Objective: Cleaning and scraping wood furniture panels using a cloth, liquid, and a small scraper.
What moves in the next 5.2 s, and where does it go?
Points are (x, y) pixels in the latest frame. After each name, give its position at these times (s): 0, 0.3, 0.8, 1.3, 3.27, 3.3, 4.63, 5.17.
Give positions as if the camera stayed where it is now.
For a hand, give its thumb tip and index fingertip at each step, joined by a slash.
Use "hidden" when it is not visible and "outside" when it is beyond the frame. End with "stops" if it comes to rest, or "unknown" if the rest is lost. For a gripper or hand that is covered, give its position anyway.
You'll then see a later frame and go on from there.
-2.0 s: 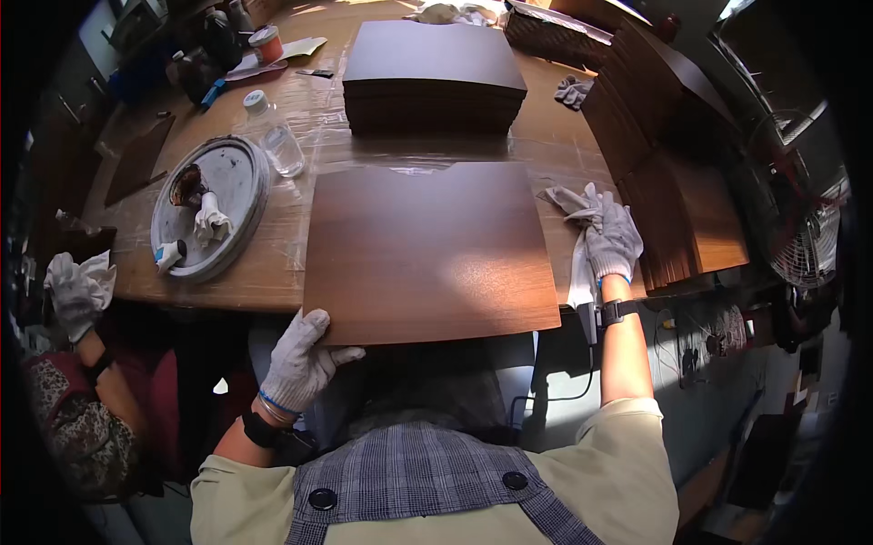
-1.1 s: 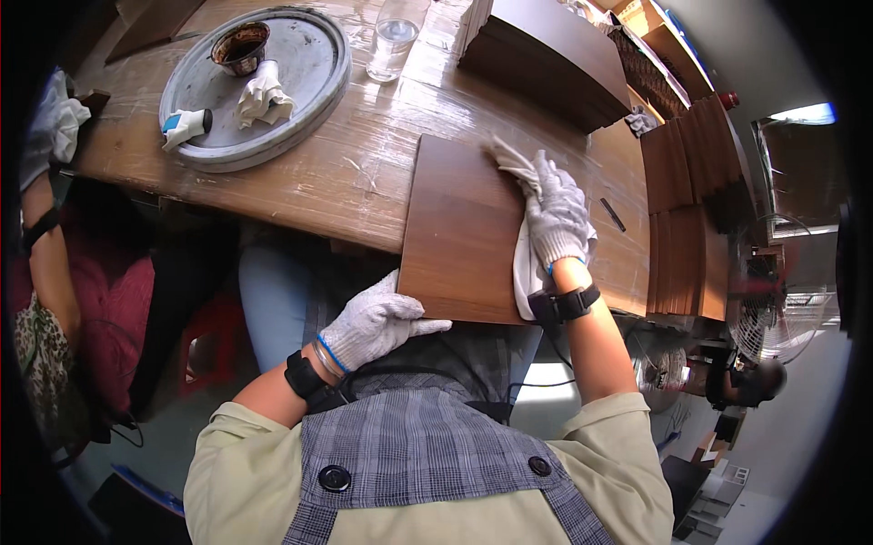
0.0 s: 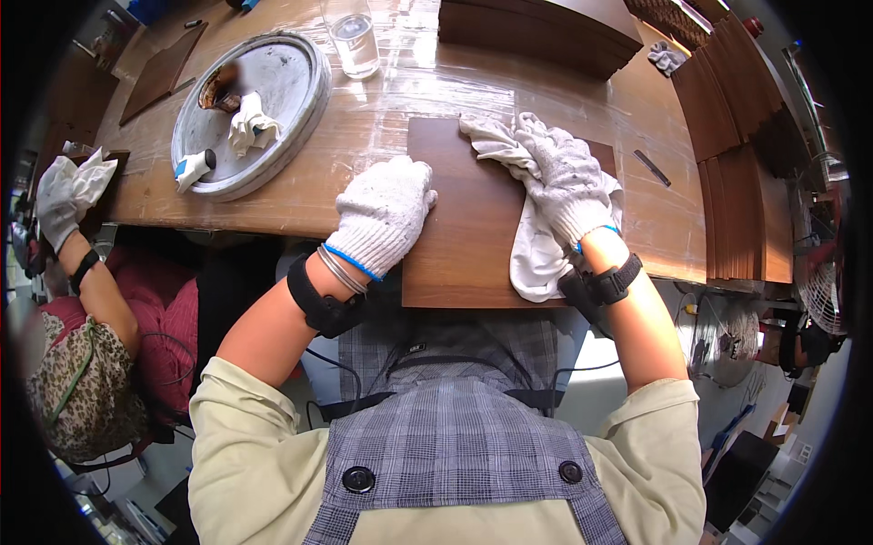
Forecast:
white wiping cloth: (537, 211) (534, 215) (532, 218) (530, 220) (532, 219) (532, 219) (534, 218) (536, 238)
left hand: (432, 197)/(417, 191) (426, 197)/(412, 192) (429, 207)/(416, 200) (446, 283)/(432, 278) (423, 284)/(410, 275) (426, 293)/(414, 284) (417, 288)/(409, 267) (426, 269)/(439, 269)
right hand: (530, 171)/(524, 130) (527, 170)/(521, 134) (525, 169)/(521, 129) (528, 171)/(521, 131) (529, 166)/(522, 127) (529, 165)/(522, 127) (525, 166)/(520, 128) (544, 210)/(544, 169)

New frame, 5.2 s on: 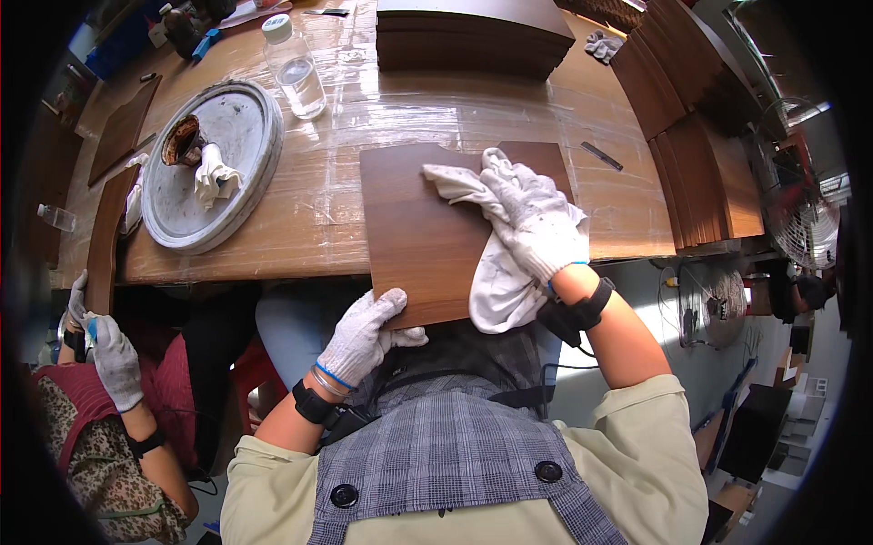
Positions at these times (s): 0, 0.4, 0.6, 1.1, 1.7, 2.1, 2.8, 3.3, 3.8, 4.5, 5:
brown wood panel with curved notch: (467, 232) (471, 231) (471, 231) (472, 231) (472, 231) (472, 231) (469, 226) (476, 213) (475, 217) (474, 228) (474, 228)
white wiping cloth: (499, 245) (585, 210) (577, 203) (575, 204) (576, 208) (577, 209) (586, 198) (489, 265) (657, 338) (591, 375) (587, 363)
clear plastic bottle with white cap: (296, 71) (296, 71) (296, 71) (296, 71) (296, 71) (296, 71) (296, 71) (296, 71) (296, 71) (300, 75) (307, 181)
left hand: (399, 291)/(411, 289) (396, 292)/(408, 290) (397, 291)/(409, 289) (395, 288)/(406, 287) (392, 286)/(406, 289) (392, 286)/(404, 290) (387, 285)/(401, 286) (370, 272)/(395, 266) (371, 268)/(366, 280) (327, 84)/(283, 66) (306, 176)/(328, 137)
right hand: (502, 218)/(496, 179) (585, 189)/(583, 155) (566, 193)/(574, 164) (564, 188)/(567, 164) (566, 191)/(569, 171) (562, 189)/(566, 169) (576, 165)/(573, 152) (402, 320)/(389, 262) (673, 298)/(663, 291) (589, 321)/(584, 326) (575, 310)/(567, 316)

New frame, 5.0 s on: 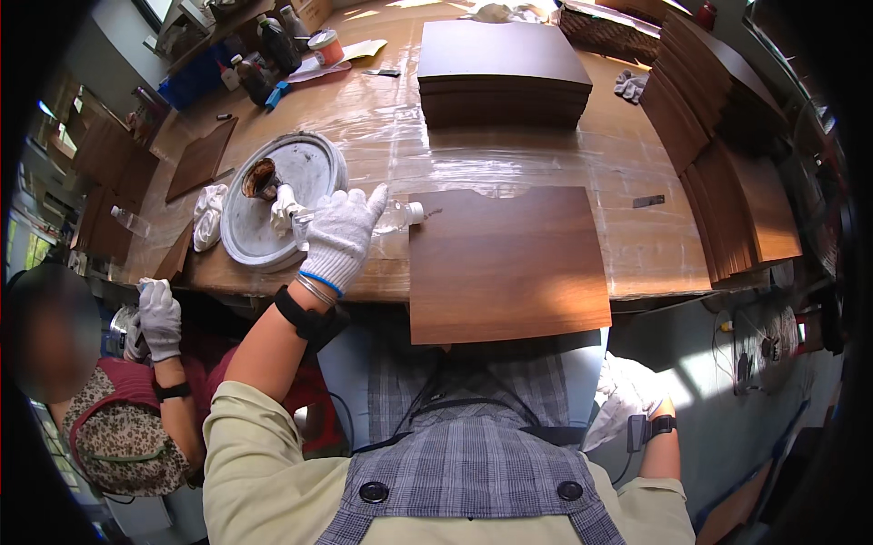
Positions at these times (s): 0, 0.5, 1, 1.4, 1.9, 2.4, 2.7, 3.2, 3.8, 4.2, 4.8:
white wiping cloth: (617, 401) (621, 409) (620, 411) (624, 412) (625, 419) (622, 420) (617, 423) (616, 408) (630, 285) (580, 250) (577, 253)
clear plastic bottle with white cap: (362, 222) (396, 202) (450, 195) (481, 208) (531, 209) (532, 243) (488, 268) (421, 236) (368, 135) stops
left hand: (362, 218)/(380, 186) (394, 198)/(419, 170) (450, 193)/(468, 166) (472, 210)/(500, 184) (530, 213)/(557, 190) (527, 247)/(558, 223) (477, 266)/(509, 238) (406, 250)/(413, 195) (391, 157)/(347, 128) (416, 309)/(419, 322) (441, 317)/(448, 326)
right hand: (606, 347)/(599, 353) (618, 353)/(609, 359) (624, 348)/(613, 355) (629, 356)/(617, 361) (640, 359)/(626, 364) (637, 346)/(621, 352) (630, 355)/(612, 361) (624, 341)/(607, 350) (634, 260)/(635, 235) (571, 254)/(573, 238) (559, 224)/(558, 201)

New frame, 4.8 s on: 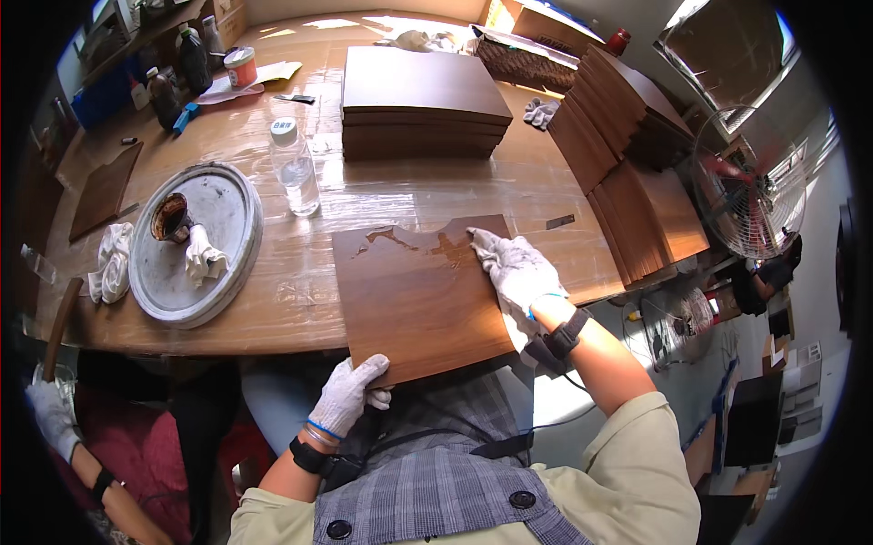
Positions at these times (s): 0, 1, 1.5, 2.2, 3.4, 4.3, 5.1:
white wiping cloth: (505, 279) (447, 257) (396, 299) (371, 284) (435, 261) (432, 277) (469, 244)
left hand: (380, 357)/(385, 364) (398, 360)/(402, 373) (399, 359)/(404, 374) (398, 358)/(406, 374) (399, 359)/(404, 374) (390, 363)/(393, 374) (390, 359)/(394, 373)
right hand: (487, 255)/(482, 232) (422, 231)/(434, 216) (376, 303)/(384, 286) (344, 282)/(353, 266) (410, 232)/(421, 219) (403, 273)/(400, 251) (446, 225)/(453, 221)

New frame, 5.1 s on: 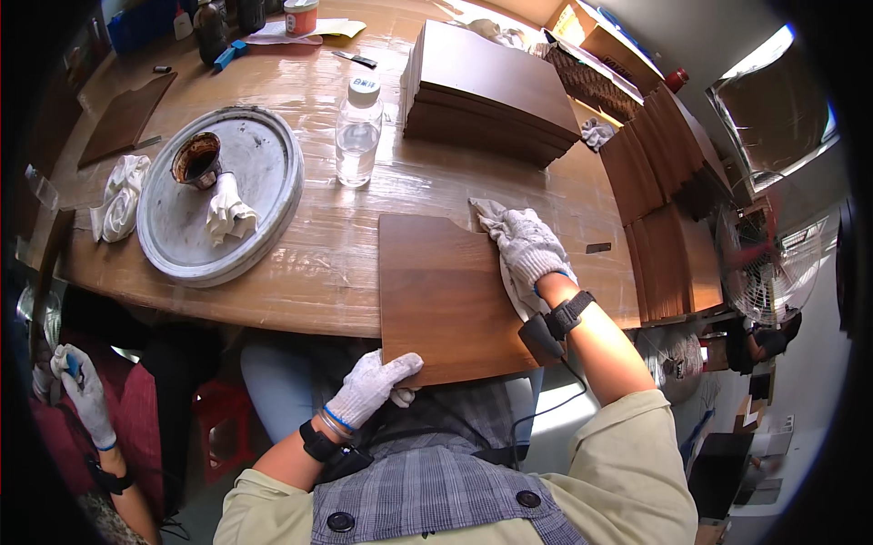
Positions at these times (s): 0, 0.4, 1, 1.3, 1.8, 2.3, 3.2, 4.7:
white wiping cloth: (511, 249) (511, 247) (473, 282) (469, 279) (500, 287) (599, 340) (461, 327) (442, 270)
left hand: (416, 356)/(414, 369) (423, 357)/(420, 370) (415, 356)/(413, 370) (409, 354)/(410, 366) (405, 348)/(411, 360) (402, 343)/(406, 353) (359, 330)/(414, 338) (400, 362)/(417, 351)
right hand: (494, 225)/(499, 223) (501, 227)/(502, 211) (450, 283)/(455, 261) (436, 299)/(453, 277) (470, 284)/(477, 271) (601, 326)/(610, 320) (438, 356)/(447, 332) (423, 217)/(433, 204)

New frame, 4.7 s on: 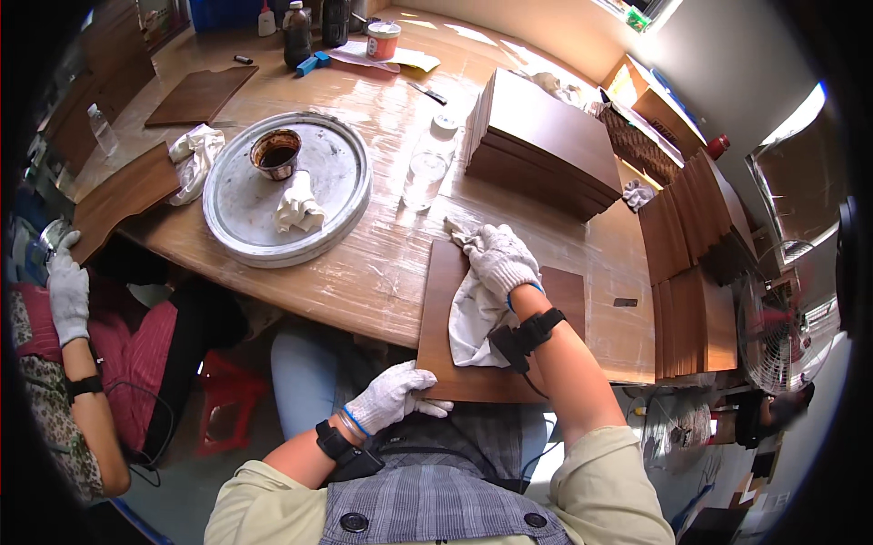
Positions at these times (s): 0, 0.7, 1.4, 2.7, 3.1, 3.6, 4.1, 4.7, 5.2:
brown wood panel with curved notch: (502, 327) (501, 323) (504, 319) (503, 328) (502, 327) (508, 327) (546, 281) (549, 290) (529, 283)
white wiping cloth: (480, 300) (503, 298) (458, 350) (565, 384) (604, 410) (596, 368) (631, 343) (686, 322) (576, 284)
left hand: (428, 375)/(445, 370) (435, 374)/(449, 368) (431, 371)/(448, 364) (410, 346)/(422, 343) (408, 344)/(417, 340) (436, 362)/(440, 354) (447, 333)/(450, 314) (477, 272)/(474, 248) (482, 259)/(481, 238)
right hand: (472, 248)/(482, 239) (490, 247)/(501, 240) (449, 337)/(449, 316) (556, 391)/(566, 372) (621, 391)/(624, 379) (624, 336)/(602, 326) (664, 316)/(652, 294) (702, 298)/(690, 270) (567, 248)/(573, 246)

